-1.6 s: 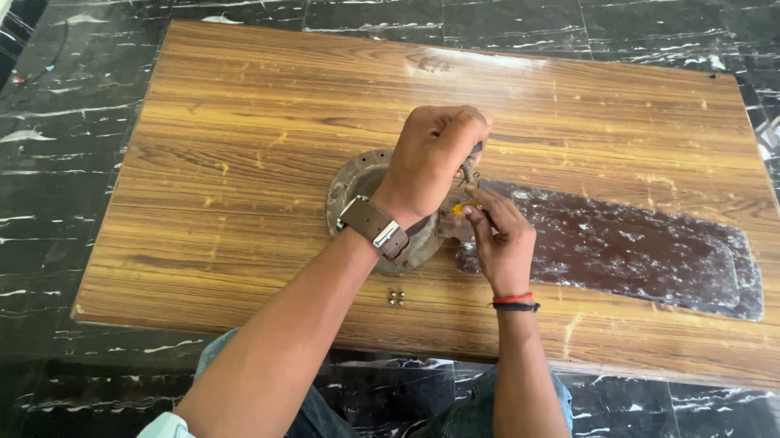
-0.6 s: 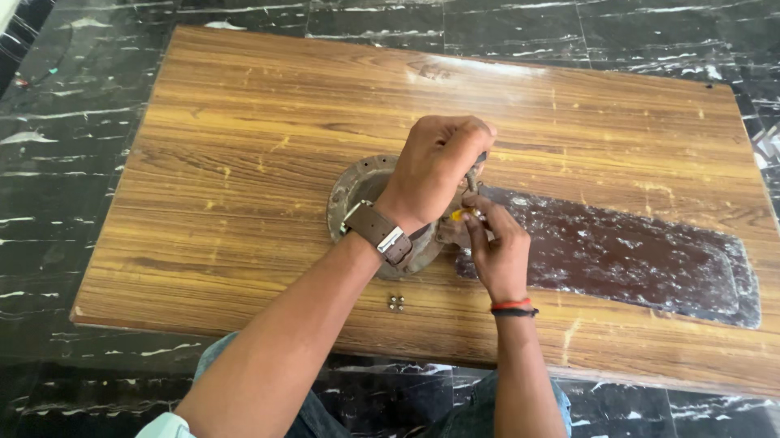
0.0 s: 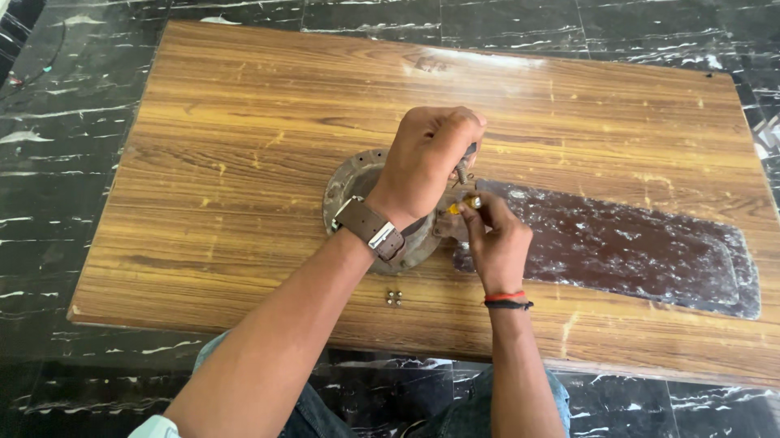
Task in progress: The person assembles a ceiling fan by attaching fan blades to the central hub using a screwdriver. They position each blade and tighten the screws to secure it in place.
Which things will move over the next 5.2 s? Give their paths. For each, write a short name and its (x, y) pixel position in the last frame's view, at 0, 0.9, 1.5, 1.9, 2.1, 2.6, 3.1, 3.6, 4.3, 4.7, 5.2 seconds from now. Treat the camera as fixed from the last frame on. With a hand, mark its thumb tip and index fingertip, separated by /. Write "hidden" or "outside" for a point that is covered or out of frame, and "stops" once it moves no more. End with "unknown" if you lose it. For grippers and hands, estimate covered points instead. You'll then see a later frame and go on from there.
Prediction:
yellow screwdriver: (461, 207) (461, 211) (467, 206) (466, 211) (470, 209) (482, 219) (476, 231) (459, 234) (466, 229) stops
left hand: (473, 117)/(461, 159) (461, 117)/(457, 159) (461, 113)/(460, 154) (460, 114)/(456, 155) (459, 115)/(458, 156) (456, 112)/(451, 159) (459, 111)/(456, 157) stops
right hand: (463, 207)/(473, 193) (462, 212)/(467, 199) (461, 206)/(470, 197) (458, 210)/(465, 201) (464, 207)/(470, 199) (482, 218)/(490, 207) (475, 230)/(484, 219) (455, 234)/(468, 202) (466, 230)/(475, 208) (473, 228)/(476, 200) (467, 227)/(478, 206)

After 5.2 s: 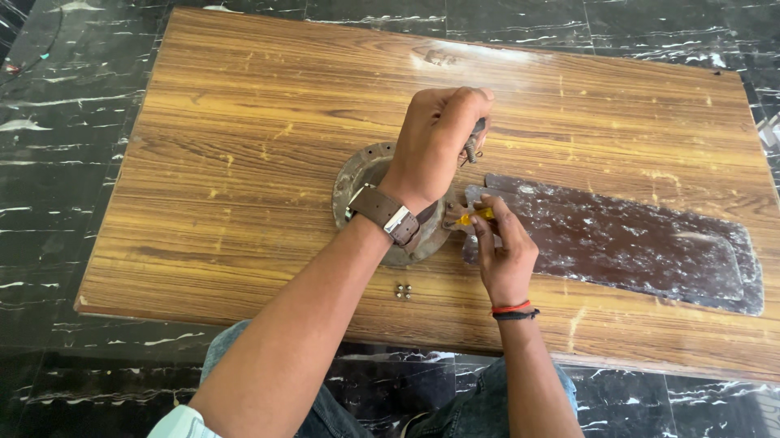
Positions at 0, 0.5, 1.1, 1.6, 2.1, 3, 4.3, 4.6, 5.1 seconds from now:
right hand: (475, 216)/(487, 195) (471, 220)/(491, 198) (477, 218)/(485, 188) (477, 215)/(488, 182) (490, 216)/(495, 188) (482, 221)/(485, 208) (483, 215)/(486, 209) (499, 216)/(490, 201) (496, 216)/(485, 202)

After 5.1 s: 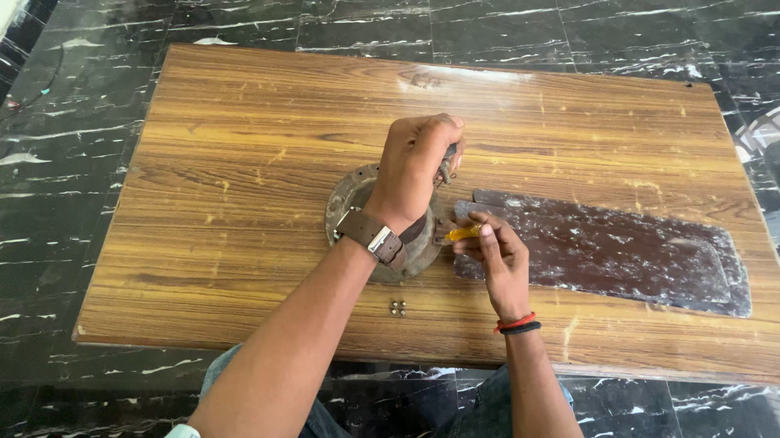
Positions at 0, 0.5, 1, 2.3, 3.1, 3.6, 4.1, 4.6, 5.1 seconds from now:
right hand: (486, 231)/(475, 218) (484, 233)/(473, 223) (473, 235)/(468, 222) (474, 233)/(467, 225) (476, 230)/(471, 219) (469, 234)/(468, 219) (461, 236)/(461, 216) stops

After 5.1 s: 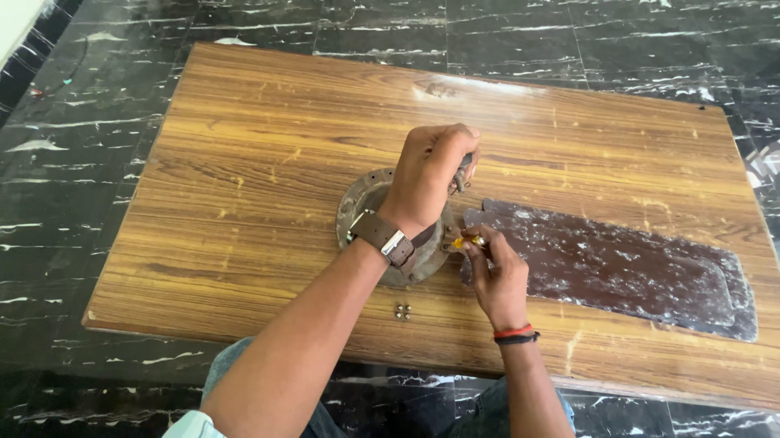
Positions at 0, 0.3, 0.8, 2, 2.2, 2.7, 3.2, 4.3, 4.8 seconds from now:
yellow screwdriver: (463, 243) (466, 243) (467, 243) (469, 244) (467, 244) (467, 241) (470, 241) (494, 229) (488, 229)
right hand: (466, 242)/(473, 228) (468, 243)/(474, 217) (469, 243)/(475, 218) (465, 241)/(471, 236) (463, 238)/(475, 232) (463, 240)/(474, 229) (464, 239)/(474, 231) (491, 230)/(501, 221) (481, 226)/(499, 220)

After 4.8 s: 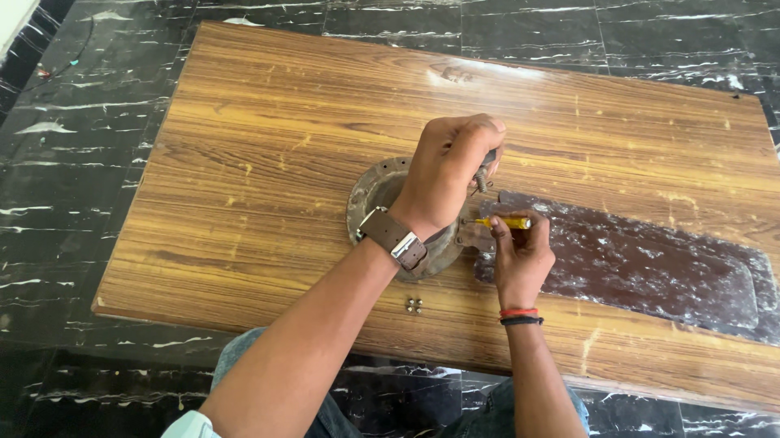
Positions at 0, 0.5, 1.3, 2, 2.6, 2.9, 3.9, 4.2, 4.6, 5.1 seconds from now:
yellow screwdriver: (503, 223) (494, 223) (489, 246) (494, 229) (490, 242) (489, 243) (509, 230) (510, 235) (516, 242) (499, 239)
round fan hub with downrod: (408, 219) (409, 221) (406, 223) (416, 230) (426, 225) (425, 226) (430, 239) (431, 237) (412, 236) (407, 234)
speckled brown fan blade: (619, 262) (619, 262) (619, 262) (562, 139) (544, 125) (542, 121) (370, 70) (367, 71) (348, 81) (334, 80)
speckled brown fan blade: hidden hidden hidden (644, 267) (644, 267) (644, 267) (643, 265) (643, 265) (636, 259) (621, 260)
left hand: (490, 126)/(485, 166) (493, 131)/(485, 172) (484, 121)/(480, 165) (476, 90)/(465, 115) (463, 73)/(482, 77) (464, 71)/(485, 79) (498, 110)/(464, 143) (493, 115)/(462, 143) (511, 112)/(476, 128) (526, 120)/(497, 132)
right hand: (496, 219)/(515, 214) (489, 221)/(510, 193) (491, 235)/(496, 233) (511, 226)/(510, 221) (523, 235)/(515, 236) (515, 236)/(510, 238) (527, 227)/(529, 226) (530, 228)/(526, 228) (545, 231)/(538, 230) (518, 227)/(521, 223)

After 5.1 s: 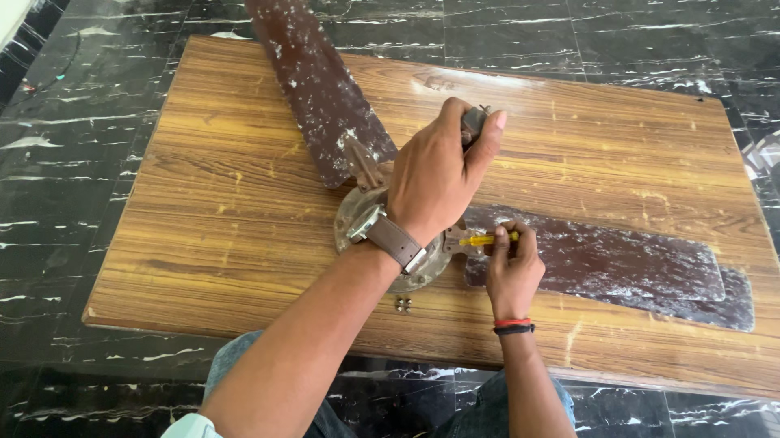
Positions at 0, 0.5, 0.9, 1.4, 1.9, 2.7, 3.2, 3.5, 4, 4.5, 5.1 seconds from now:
yellow screwdriver: (484, 240) (479, 238) (480, 234) hidden hidden hidden hidden hidden hidden (489, 259) (429, 306)
speckled brown fan blade: (322, 91) (350, 89) (352, 90) (359, 91) (356, 93) (349, 97) (338, 99) (339, 98) (353, 96) (351, 96) (347, 101)
left hand: (501, 124)/(475, 136) (523, 135)/(492, 146) (520, 142)/(492, 151) (524, 148)/(492, 156) (548, 159)/(508, 162) (541, 151)/(501, 155) (530, 144)/(494, 149) (526, 149)/(495, 153) (546, 163)/(509, 163) (539, 162)/(504, 163) (535, 157)/(499, 158)
right hand: (501, 227)/(504, 224) (487, 229)/(494, 227) (478, 231)/(487, 223) (485, 230)/(492, 216) (484, 240)/(492, 237) (487, 237)/(493, 240) (472, 244)/(474, 234) (463, 246)/(472, 246) (476, 240)/(480, 239) (518, 228)/(502, 236) (425, 314)/(430, 297)

